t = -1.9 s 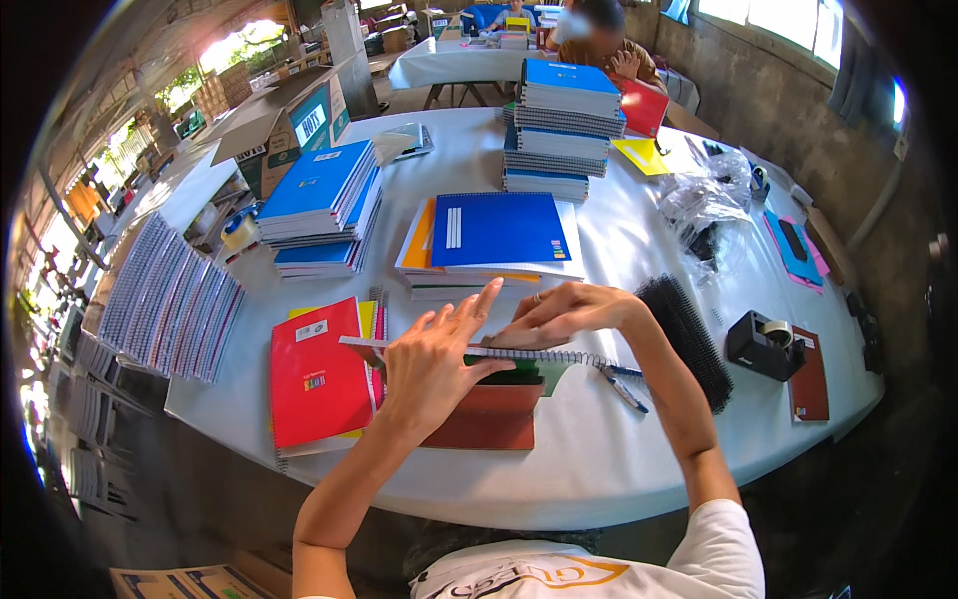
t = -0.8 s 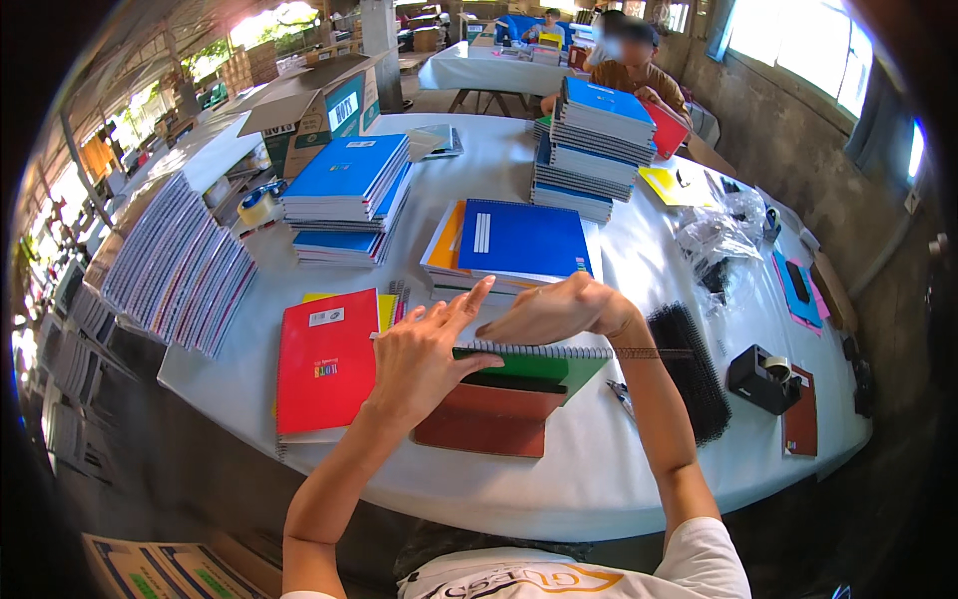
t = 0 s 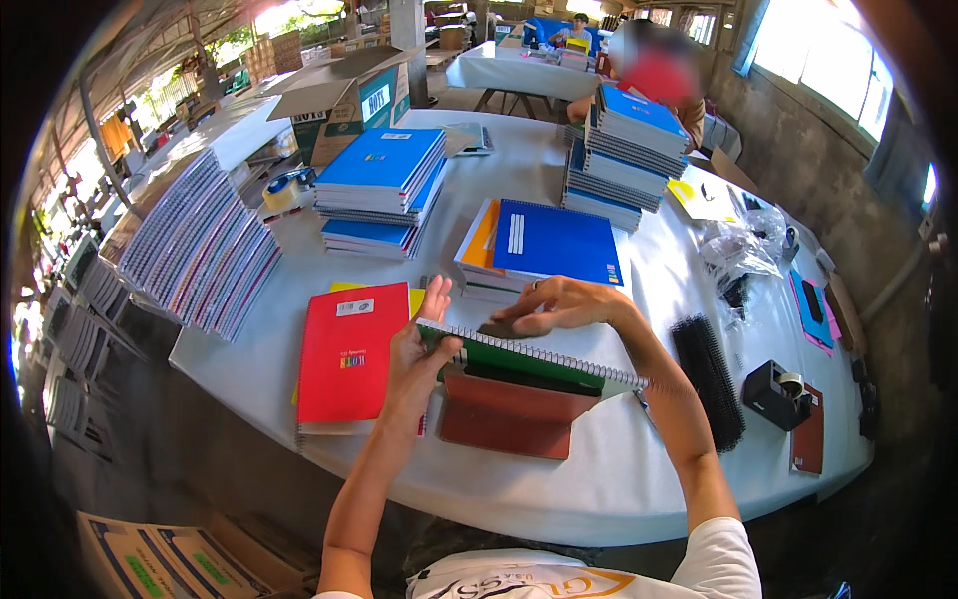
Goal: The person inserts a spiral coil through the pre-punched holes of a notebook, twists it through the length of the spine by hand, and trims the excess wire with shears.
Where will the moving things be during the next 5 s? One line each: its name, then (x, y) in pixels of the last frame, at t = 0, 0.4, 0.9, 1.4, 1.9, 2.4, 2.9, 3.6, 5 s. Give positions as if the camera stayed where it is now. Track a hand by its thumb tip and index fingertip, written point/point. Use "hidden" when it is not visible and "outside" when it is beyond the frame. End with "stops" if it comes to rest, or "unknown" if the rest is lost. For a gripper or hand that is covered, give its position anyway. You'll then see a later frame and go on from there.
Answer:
green notebook: (521, 367) (514, 364) (534, 346) (562, 415) (526, 384) (536, 361) (494, 329) (387, 352) (387, 352)
small brown leather pad: (512, 326) (494, 324) (629, 315) (647, 281) stops
blue-handled wire shears: (644, 401) (644, 401) (644, 401) (652, 408) (619, 493) (585, 483) (617, 424) (646, 400) (646, 400)
black spiral coil: (546, 356) (534, 356) (542, 313) (594, 432) (584, 415) (596, 396) (506, 312) (453, 368) (453, 368)
left hand: (464, 338)/(435, 285) (455, 336)/(434, 285) (457, 287)/(471, 276) (534, 463)/(550, 411) (558, 452)/(574, 405) (548, 437)/(578, 397) (433, 344)/(423, 276) (405, 343)/(426, 287) (608, 301)/(647, 289)
right hand: (526, 320)/(511, 313) (503, 324)/(492, 315) (625, 332)/(630, 306) (647, 417)/(654, 397) (587, 492)/(609, 463) (559, 486)/(580, 459) (599, 429)/(598, 416) (654, 306)/(651, 301) (641, 297)/(630, 304)

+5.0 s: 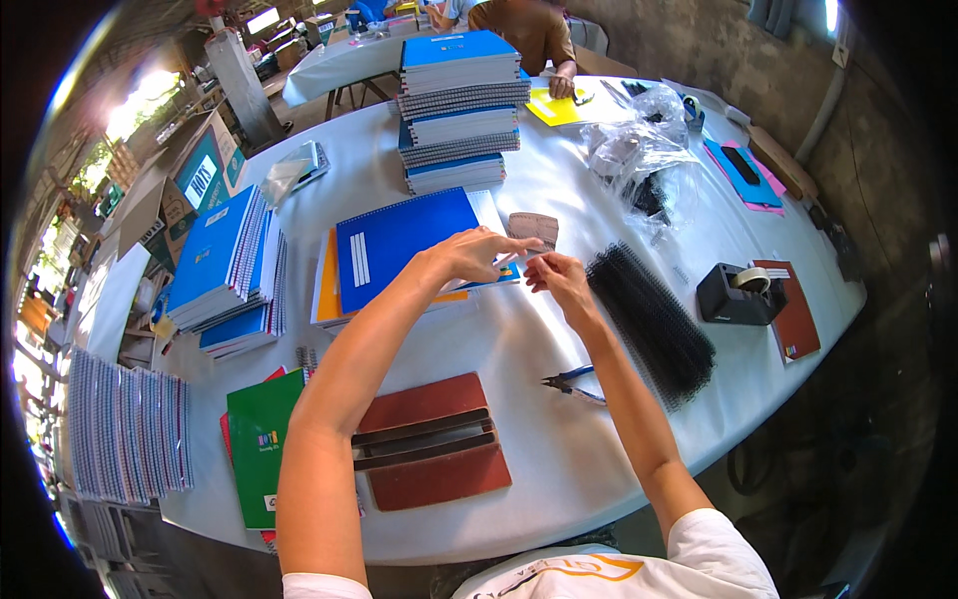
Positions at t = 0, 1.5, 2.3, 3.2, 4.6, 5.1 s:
dark blue notebook: (401, 243) (410, 405) (416, 426) (354, 445) (380, 444) (387, 458)
black spiral coil: hidden hidden hidden (554, 378) (540, 423) (609, 425)
left hand: (495, 281)/(536, 244) (288, 434)/(302, 371) (253, 492)/(182, 414) (504, 413)/(497, 360) (530, 436)/(519, 380) (534, 466)/(529, 415)
right hand: (534, 256)/(526, 266) (521, 401)/(524, 387) (591, 277)/(591, 268) (540, 391)/(529, 377) (552, 428)/(551, 420) (568, 415)/(557, 426)

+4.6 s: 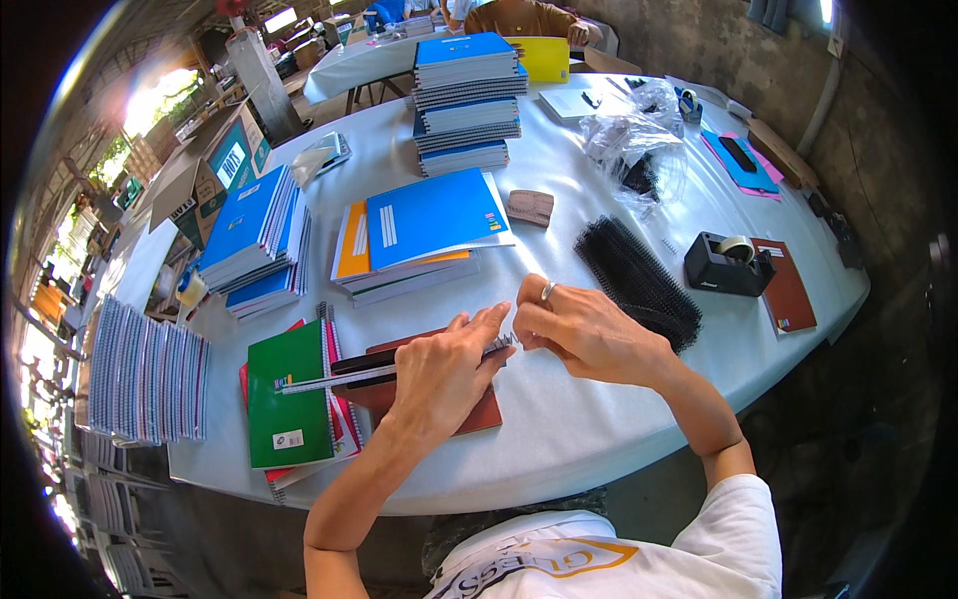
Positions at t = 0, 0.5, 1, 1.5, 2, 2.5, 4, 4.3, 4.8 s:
dark blue notebook: (382, 373) (387, 389) (393, 380) (391, 378) (356, 371) (364, 367) (388, 379) (357, 368) (356, 367)
small brown leather pad: (530, 207) (530, 207) (551, 224) (525, 296) (516, 291) (516, 284) (508, 307) (509, 306) (492, 325)
black spiral coil: (516, 338) (586, 357) (587, 347) (584, 346) (562, 303) (551, 300) (578, 371) (555, 318) (557, 327)
left hand: (510, 357)/(501, 306) (515, 389)/(510, 340) (535, 377)/(509, 312) (518, 376)/(502, 297) (477, 351)/(443, 269) (478, 340)/(442, 258) (502, 391)/(498, 329) (479, 352)/(430, 265) (475, 352)/(435, 266)
right hand: (528, 346)/(525, 334) (548, 346)/(537, 355) (550, 214)/(538, 195) (534, 337)/(525, 303) (544, 284)/(499, 289) (548, 271)/(511, 279) (531, 324)/(511, 306) (545, 281)/(491, 284) (528, 320)/(467, 313)

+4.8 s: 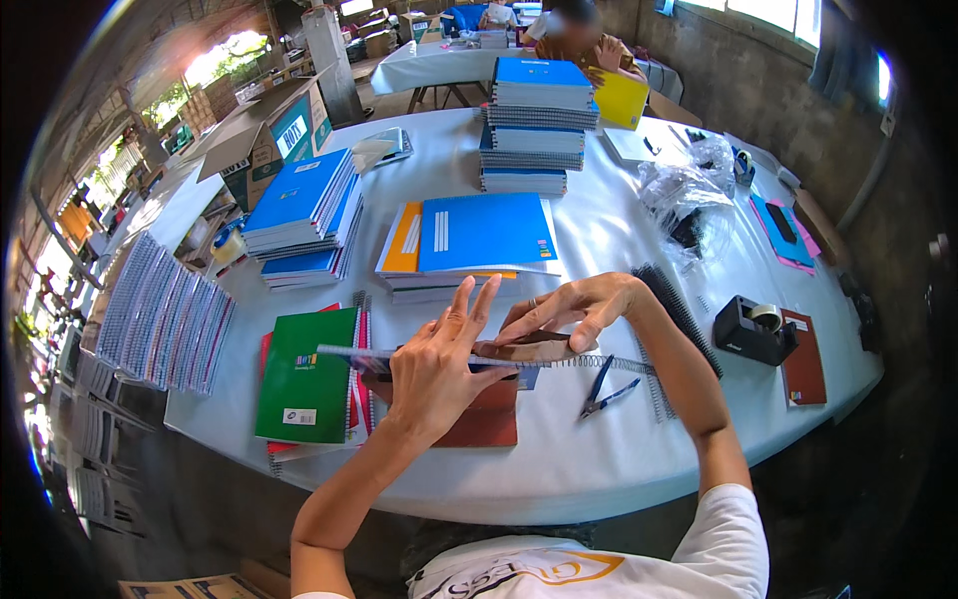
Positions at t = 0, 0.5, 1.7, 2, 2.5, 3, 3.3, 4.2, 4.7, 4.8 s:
dark blue notebook: (389, 361) (389, 363) (407, 361) (409, 364) (411, 375) (469, 354) (465, 358) (448, 356) (443, 362) (447, 364)
small brown leather pad: (536, 347) (544, 328) (540, 343) (540, 343) (534, 341) (524, 325) (528, 314) (478, 322) (471, 320) (467, 332)
black spiral coil: (596, 361) (596, 342) (599, 343) (538, 350) (595, 375) (585, 332) (570, 339) (546, 333) (529, 340) (512, 348)
left hand: (512, 370)/(494, 281) (512, 361)/(496, 276) (524, 362)/(529, 301) (525, 371)/(528, 324) (520, 398)/(521, 322) (501, 362)/(484, 275) (494, 364)/(474, 277) (472, 366)/(440, 277) (443, 365)/(407, 277) (439, 366)/(402, 278)
right hand: (573, 349)/(511, 331) (579, 325)/(536, 316) (560, 335)/(549, 328) (560, 360)/(559, 342) (544, 365)/(528, 343) (526, 332)/(503, 319) (539, 321)/(500, 316) (496, 334)/(470, 321) (468, 327)/(458, 317) (472, 325)/(453, 317)

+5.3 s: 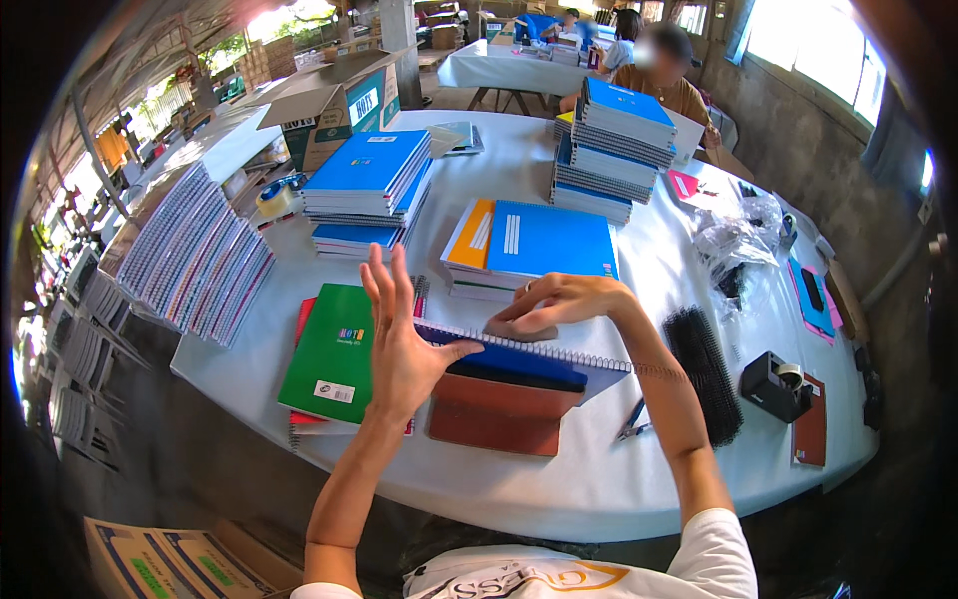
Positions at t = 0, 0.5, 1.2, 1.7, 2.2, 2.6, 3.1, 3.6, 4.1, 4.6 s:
dark blue notebook: (516, 361) (508, 361) (506, 359) (494, 324) (506, 354) (504, 361) (490, 347) (377, 211) (351, 349) (349, 347)
small brown leather pad: (519, 326) (496, 320) (474, 312) (544, 335) (590, 351) stops
blue-handled wire shears: (633, 424) (633, 424) (633, 424) (633, 424) (634, 418) (552, 475) (585, 432) (619, 416) (642, 404) (642, 404)
black spiral coil: (561, 353) (545, 348) (521, 339) (501, 282) (564, 387) (566, 386) (516, 346) (330, 147) (404, 373) (404, 373)
left hand: (483, 343)/(401, 246) (454, 340)/(399, 275) (456, 339)/(401, 276) (396, 259)/(415, 248) (522, 441)/(534, 394) (519, 430)/(544, 391) (454, 385)/(466, 332) (221, 257)/(223, 184) (297, 336)/(310, 312) (485, 246)/(469, 207)
right hand: (542, 318)/(516, 308) (498, 312)/(485, 307) (464, 313)/(462, 305) (585, 371)/(584, 335) (629, 434)/(633, 399) (528, 483)/(548, 454) (577, 437)/(574, 434) (507, 287)/(535, 206) (450, 357)/(432, 338) (597, 248)/(612, 250)

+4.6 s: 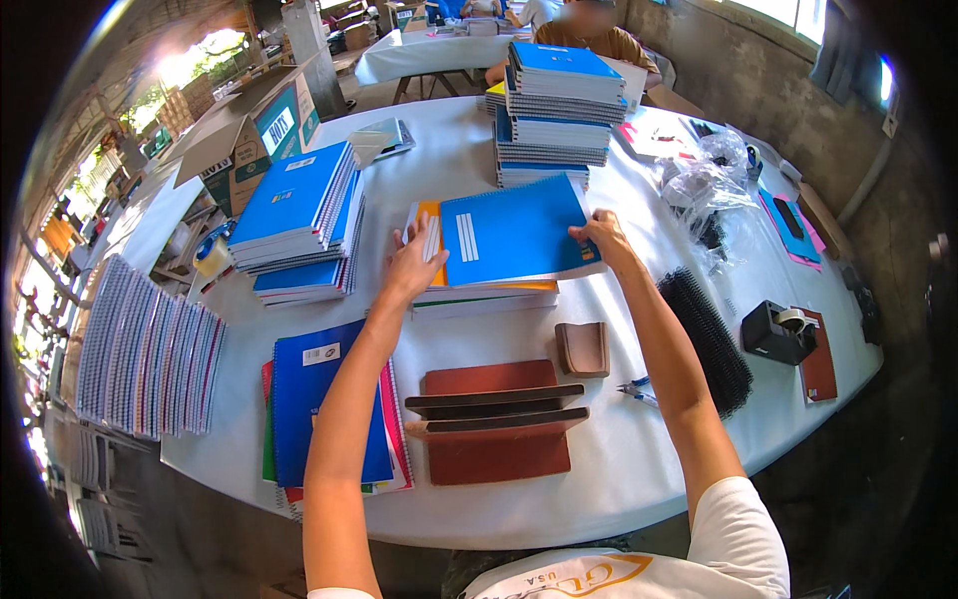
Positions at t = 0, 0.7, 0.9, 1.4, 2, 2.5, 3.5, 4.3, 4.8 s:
light blue notebook: (516, 232) (565, 366) (551, 405) (525, 406) (568, 412) (481, 400) (481, 408) (483, 412) (481, 422)
black spiral coil: hidden hidden hidden hidden (674, 343) (679, 360) (674, 355) (682, 404) (635, 392)
left hand: (441, 255)/(414, 214) (369, 347)/(371, 295) (411, 382)/(407, 330) (437, 437)/(371, 364) (580, 464)/(537, 357) (608, 383)/(606, 338) (611, 393)/(617, 352) (620, 409)/(611, 371) (619, 415)/(608, 379)
right hand: (564, 227)/(581, 225) (608, 384)/(613, 381) (592, 388)/(596, 385) (571, 419)/(587, 366) (663, 295)/(663, 294) (645, 373)/(639, 354) (651, 372)/(641, 366) (658, 398)/(647, 386) (650, 396)/(638, 387)

